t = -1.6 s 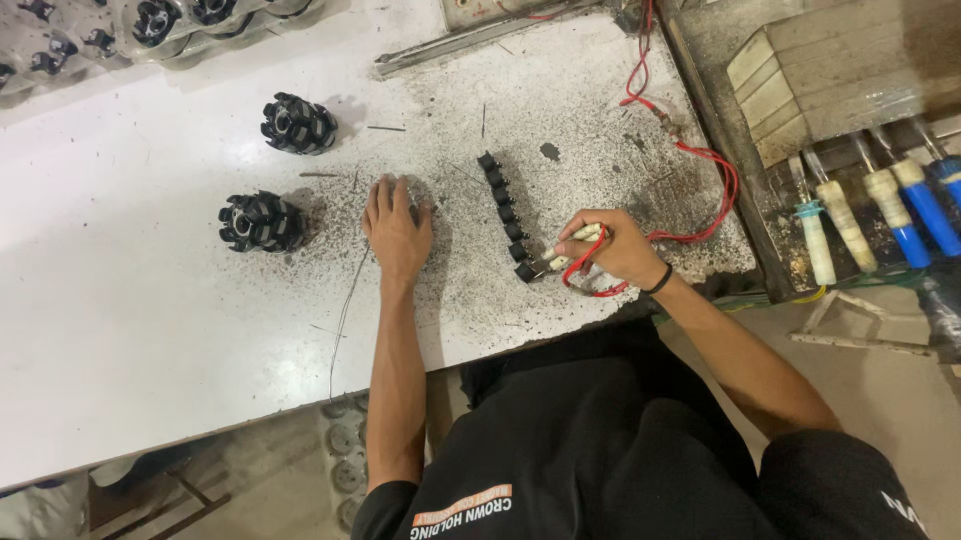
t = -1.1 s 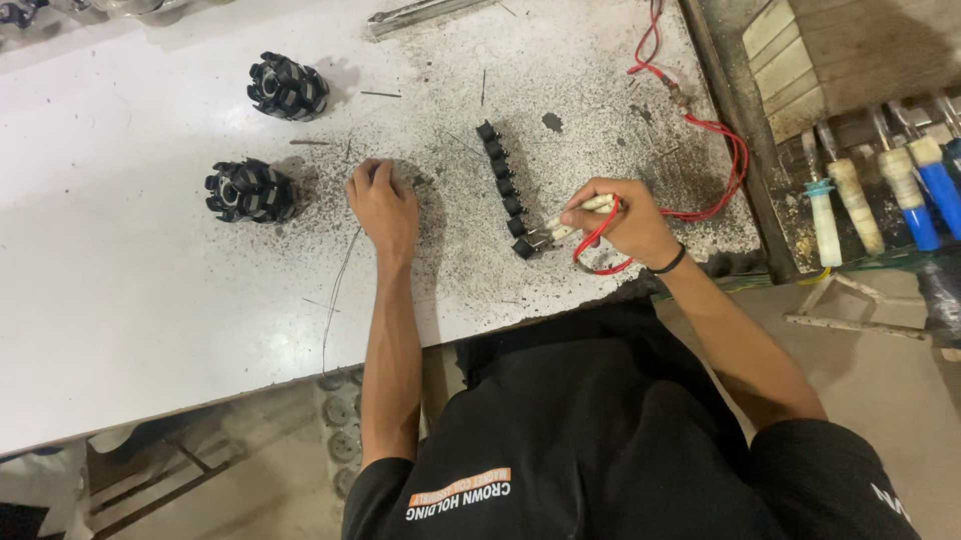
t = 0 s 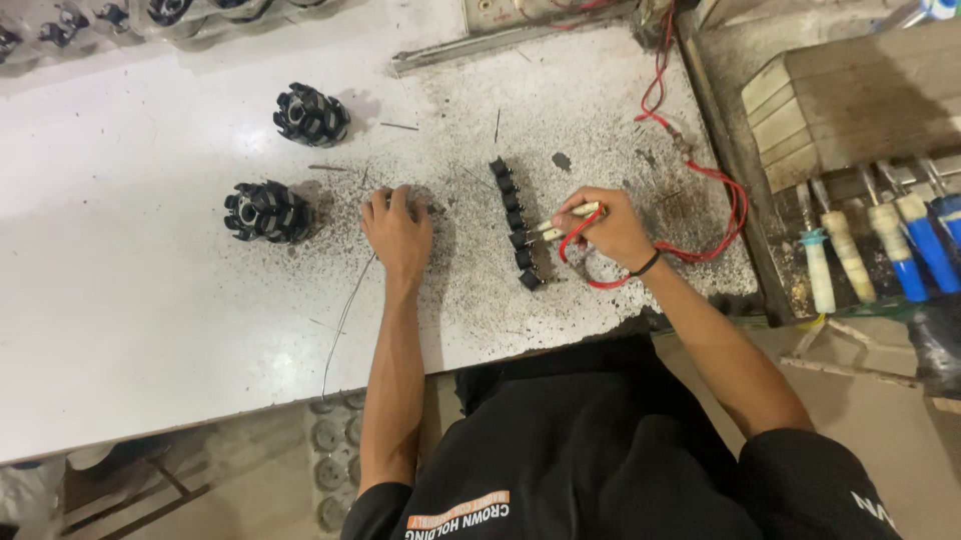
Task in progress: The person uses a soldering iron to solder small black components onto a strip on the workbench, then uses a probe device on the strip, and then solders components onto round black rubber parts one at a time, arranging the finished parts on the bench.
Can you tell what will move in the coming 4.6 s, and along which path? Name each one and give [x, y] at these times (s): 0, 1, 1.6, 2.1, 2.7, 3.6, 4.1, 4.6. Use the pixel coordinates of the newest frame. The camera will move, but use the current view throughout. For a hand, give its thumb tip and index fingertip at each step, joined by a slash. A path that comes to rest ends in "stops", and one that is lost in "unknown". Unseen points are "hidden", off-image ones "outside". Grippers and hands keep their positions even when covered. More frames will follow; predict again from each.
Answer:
cream test probe with red lead: [569, 220] [564, 189] [561, 170] [553, 164] [544, 149] outside outside hidden
right hand: [552, 219]/[554, 216] [544, 190]/[548, 185] [538, 170]/[543, 165] [527, 160]/[531, 157] [517, 145]/[521, 141] [775, 54]/[782, 44] outside outside

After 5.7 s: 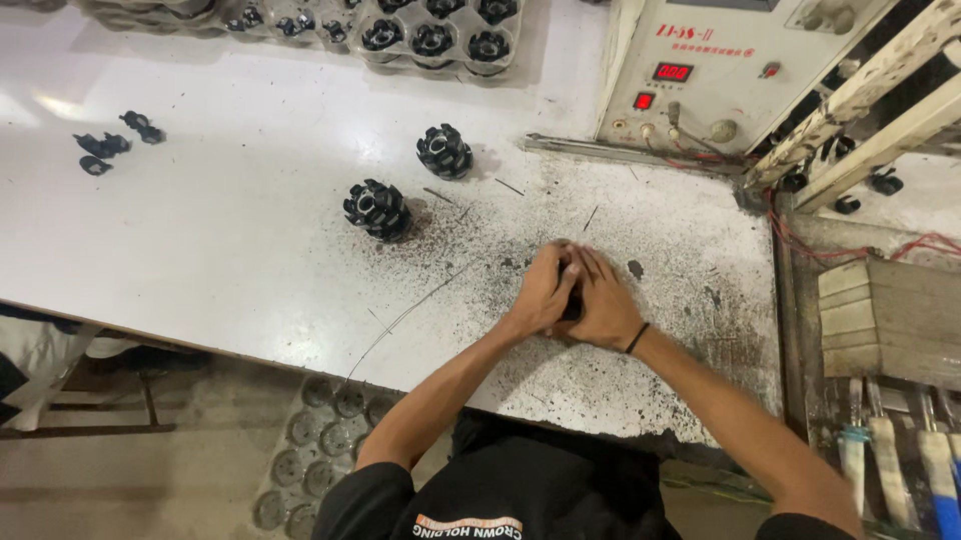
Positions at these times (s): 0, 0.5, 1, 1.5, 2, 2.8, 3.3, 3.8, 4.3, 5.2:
row of small black components: [571, 288] [516, 196] [489, 108] [573, 79] stops
round black stator: [372, 206] [381, 201] [380, 203] [391, 199] [473, 204] [623, 349] [629, 307] [628, 305] [628, 303] hidden
round black stator: [441, 147] [441, 147] [441, 147] [429, 150] [521, 204] [631, 272] [643, 257] stops
round black stator: hidden hidden hidden hidden hidden [548, 232] [548, 232] [552, 228] [615, 371] [644, 361]
round black stator: hidden hidden hidden hidden hidden hidden hidden hidden [546, 243] [568, 268]
left hand: [586, 259]/[576, 248] [412, 207]/[382, 159] [410, 209]/[373, 167] [420, 210]/[383, 190] [480, 232]/[473, 192] [597, 370]/[616, 345] [646, 281]/[655, 252] [560, 253]/[551, 218] [590, 398]/[609, 372] [561, 290]/[566, 267]
right hand: [540, 330]/[563, 247] [483, 210]/[488, 174] [471, 120]/[464, 99] [419, 190]/[396, 152] [506, 227]/[517, 183] [624, 302]/[645, 276] [614, 333]/[628, 319] [611, 334]/[628, 316] [620, 338]/[629, 317] [595, 320]/[601, 294]

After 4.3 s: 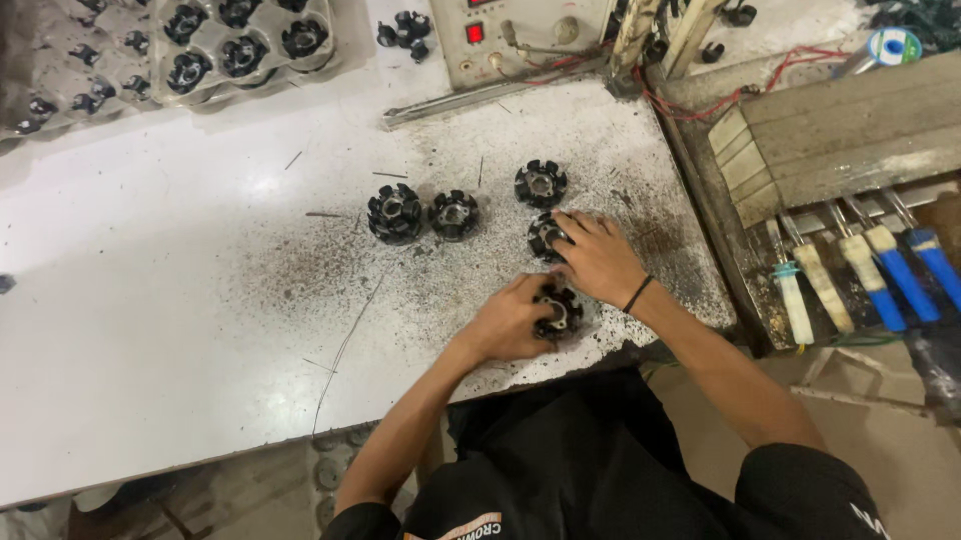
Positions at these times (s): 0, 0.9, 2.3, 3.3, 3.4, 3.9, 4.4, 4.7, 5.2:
round black stator: [557, 310] [577, 293] stops
round black stator: [453, 213] [483, 228] [495, 251] stops
round black stator: [395, 212] [395, 212] [482, 196] stops
round black stator: hidden hidden [411, 234] [509, 309] [509, 304] stops
left hand: [551, 341]/[558, 311] [487, 251]/[483, 227] [489, 217]/[484, 188] [503, 269]/[499, 244] [506, 270]/[500, 244] [514, 328]/[506, 345] [593, 426]/[561, 434] [563, 380]/[552, 406] [583, 352]/[575, 377]
right hand: [560, 271]/[560, 247] [527, 267]/[523, 240] [495, 286]/[511, 261] [512, 344]/[520, 313] [507, 337]/[520, 307] [540, 353]/[545, 366] [537, 389]/[581, 401] [559, 367]/[563, 340] [561, 350]/[546, 328]

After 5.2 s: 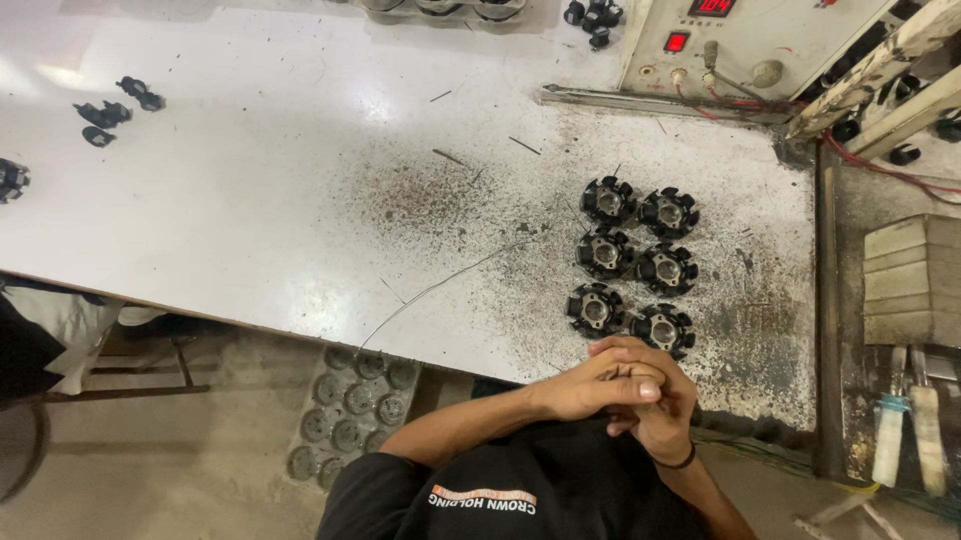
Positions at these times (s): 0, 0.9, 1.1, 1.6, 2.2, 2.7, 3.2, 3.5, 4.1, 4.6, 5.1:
blue and cream soldering iron: outside outside outside outside outside outside outside outside [934, 516] [731, 357] [728, 383]
thin solder wire: [435, 285] [435, 285] [435, 285] [435, 285] [435, 285] [446, 288] [470, 322] hidden hidden hidden hidden
left hand: [654, 389]/[630, 408] [637, 439]/[643, 434] [607, 475]/[617, 478] [615, 496]/[621, 509] [632, 458]/[630, 474] [517, 260]/[510, 234] [515, 258]/[522, 253] [522, 266]/[537, 260] [679, 430]/[690, 429] [717, 382]/[727, 381] [721, 422]/[735, 415]
right hand: [627, 377]/[620, 351] [603, 401]/[605, 342] [571, 431]/[581, 350] [586, 518]/[561, 462] [619, 515]/[625, 503] [682, 373]/[685, 365] [851, 431]/[866, 439] [933, 451]/[947, 452] [879, 523]/outside [719, 404]/[744, 389] [706, 418]/[747, 410]

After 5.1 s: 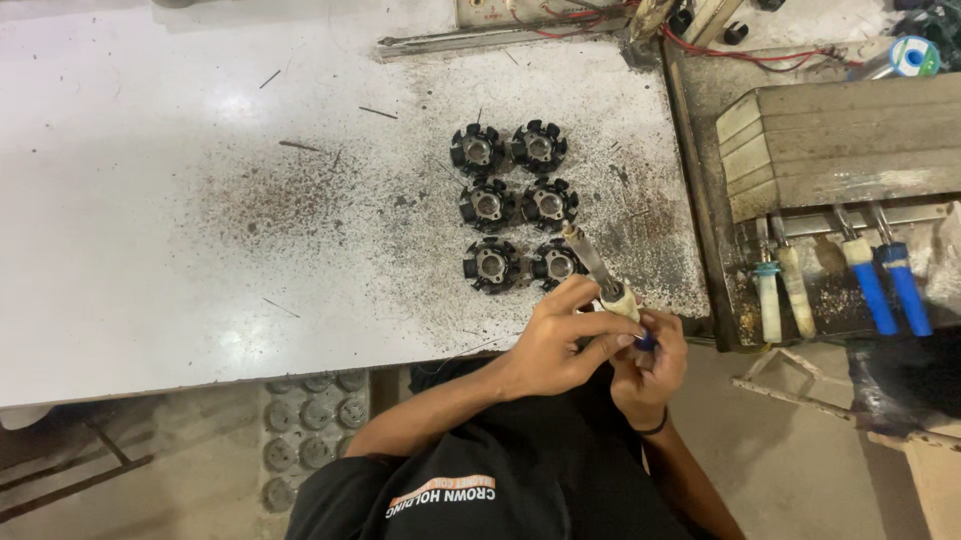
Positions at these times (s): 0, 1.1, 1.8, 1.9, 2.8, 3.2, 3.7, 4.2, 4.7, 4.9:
blue and cream soldering iron: [619, 301] [576, 316] [572, 314] [572, 315] [576, 315] [575, 312] [571, 315] [574, 311] [591, 251] [570, 234]
thin solder wire: hidden [387, 326] hidden hidden hidden hidden hidden hidden [457, 235] [456, 215]
left hand: [623, 339]/[632, 329] [470, 270]/[477, 262] [470, 269]/[472, 269] [472, 271]/[473, 269] [468, 276]/[470, 274] [470, 275]/[475, 270] [469, 271]/[474, 269] [469, 274]/[472, 272] [436, 243]/[444, 241] [455, 182]/[461, 172]
right hand: [618, 335]/[649, 317] [573, 317]/[569, 297] [571, 315]/[564, 298] [571, 314]/[564, 297] [574, 318]/[567, 299] [574, 317]/[567, 297] [575, 315]/[567, 297] [576, 315]/[568, 297] [594, 253]/[591, 239] [565, 235]/[563, 220]

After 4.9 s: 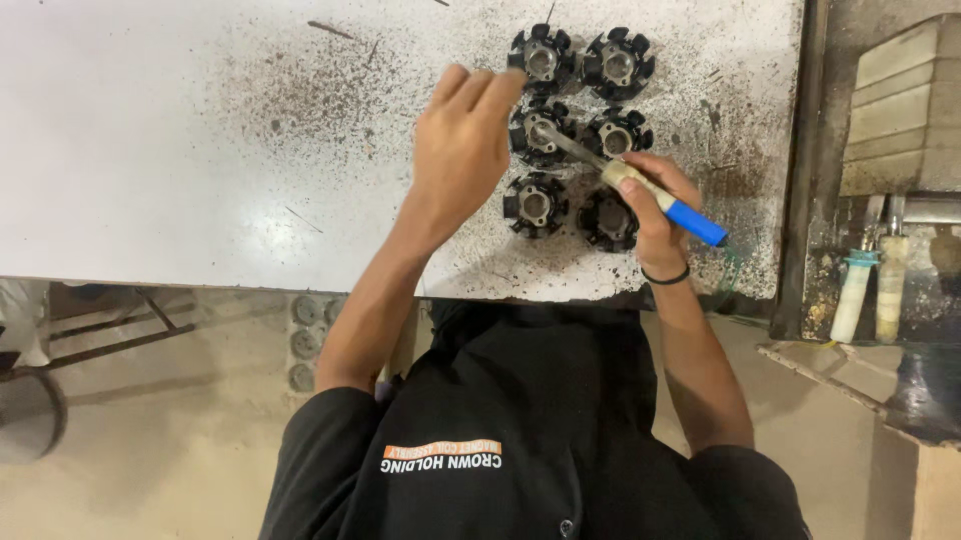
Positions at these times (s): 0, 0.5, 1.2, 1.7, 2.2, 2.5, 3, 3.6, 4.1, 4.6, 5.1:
blue and cream soldering iron: [635, 186] [631, 187] [639, 182] [632, 183] [680, 149] [633, 100] [627, 111] stops
thin solder wire: [506, 150] [510, 100] hidden hidden hidden [417, 253] [432, 260] [435, 254] stops
left hand: [510, 102]/[519, 90] [511, 138]/[519, 135] [513, 138]/[518, 140] [513, 139]/[519, 137] [515, 117]/[522, 125] outside [510, 66]/[520, 59] [514, 57]/[524, 54] stops
right hand: [626, 181]/[627, 161] [624, 185]/[620, 167] [630, 178]/[626, 161] [628, 178]/[627, 159] [671, 140]/[670, 122] [622, 91]/[622, 77] [616, 104]/[614, 90] [622, 99]/[617, 86] [614, 102]/[612, 89] [620, 99]/[618, 85] [619, 98]/[616, 82]

